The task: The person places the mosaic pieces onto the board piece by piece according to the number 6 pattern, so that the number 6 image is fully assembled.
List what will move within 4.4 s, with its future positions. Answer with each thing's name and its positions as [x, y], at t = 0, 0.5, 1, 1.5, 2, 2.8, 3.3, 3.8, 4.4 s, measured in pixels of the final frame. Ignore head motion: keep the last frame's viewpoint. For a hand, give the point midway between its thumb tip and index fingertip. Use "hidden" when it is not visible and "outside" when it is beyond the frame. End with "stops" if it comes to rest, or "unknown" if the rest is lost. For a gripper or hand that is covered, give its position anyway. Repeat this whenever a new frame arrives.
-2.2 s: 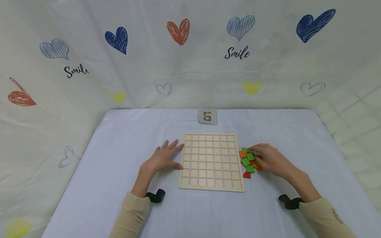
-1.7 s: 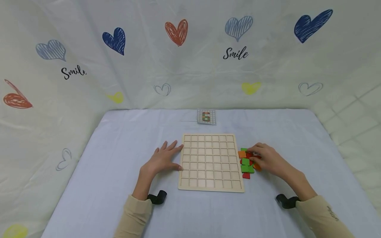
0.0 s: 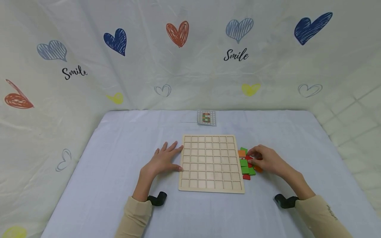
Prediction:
red quarter-circle tile: hidden hidden [261, 162] [261, 162] [263, 163] [255, 153] [244, 148] [231, 144] [219, 144]
right hand: [253, 159] [255, 161] [264, 164] [266, 165] [266, 166] [257, 156] [246, 151] [234, 146] [222, 143]

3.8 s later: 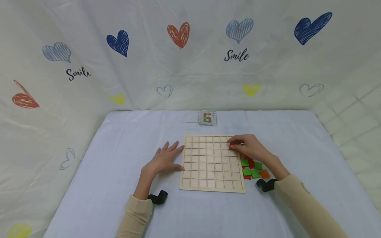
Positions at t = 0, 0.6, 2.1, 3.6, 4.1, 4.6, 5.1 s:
red quarter-circle tile: [232, 143] [220, 143] [216, 146] stops
orange square tile: [243, 153] [243, 153] [243, 153] [242, 151] [243, 150] [240, 147] [232, 146]
right hand: [235, 146] [223, 142] [233, 144] [245, 153] [248, 152] [244, 148] [236, 147]

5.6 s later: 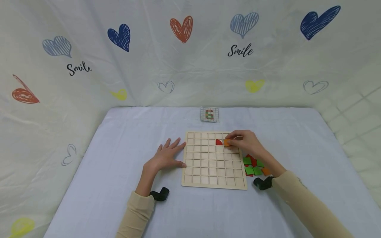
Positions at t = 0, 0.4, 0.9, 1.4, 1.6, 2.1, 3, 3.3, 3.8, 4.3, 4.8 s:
orange square tile: [227, 142] [221, 141] [216, 141] [212, 142] stops
right hand: [232, 141] [226, 141] [221, 141] [217, 143] [217, 143] [222, 142] [246, 150] [250, 155] [256, 158] [259, 163] [260, 163]

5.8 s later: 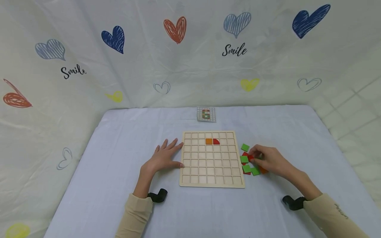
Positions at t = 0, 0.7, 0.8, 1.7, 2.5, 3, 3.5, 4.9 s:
red quarter-circle tile: [251, 157] [245, 150] [244, 149] [231, 145] [216, 143] [207, 142] [202, 141] [202, 142]
right hand: [256, 159] [249, 152] [248, 151] [236, 145] [221, 142] [211, 141] [206, 139] [217, 141]

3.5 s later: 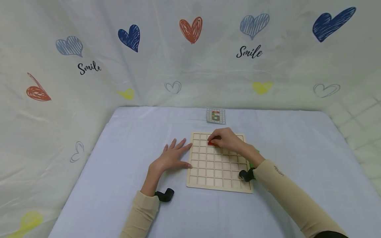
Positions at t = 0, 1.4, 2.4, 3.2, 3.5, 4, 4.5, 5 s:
green square tile: [254, 164] [254, 164] [254, 164] [254, 164] [254, 164] [254, 163] [254, 161] [248, 156]
right hand: [215, 141] [227, 144] [245, 150] [256, 162] [257, 166] [257, 166] [255, 162] [250, 157]

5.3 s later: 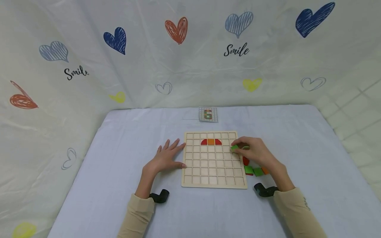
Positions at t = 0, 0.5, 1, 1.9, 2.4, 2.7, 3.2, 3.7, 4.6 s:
green square tile: [235, 149] [229, 147] [221, 148] [208, 148] [204, 148] stops
right hand: [238, 149] [235, 147] [227, 148] [213, 149] [209, 149] [209, 149] [210, 149] [220, 150] [243, 153]

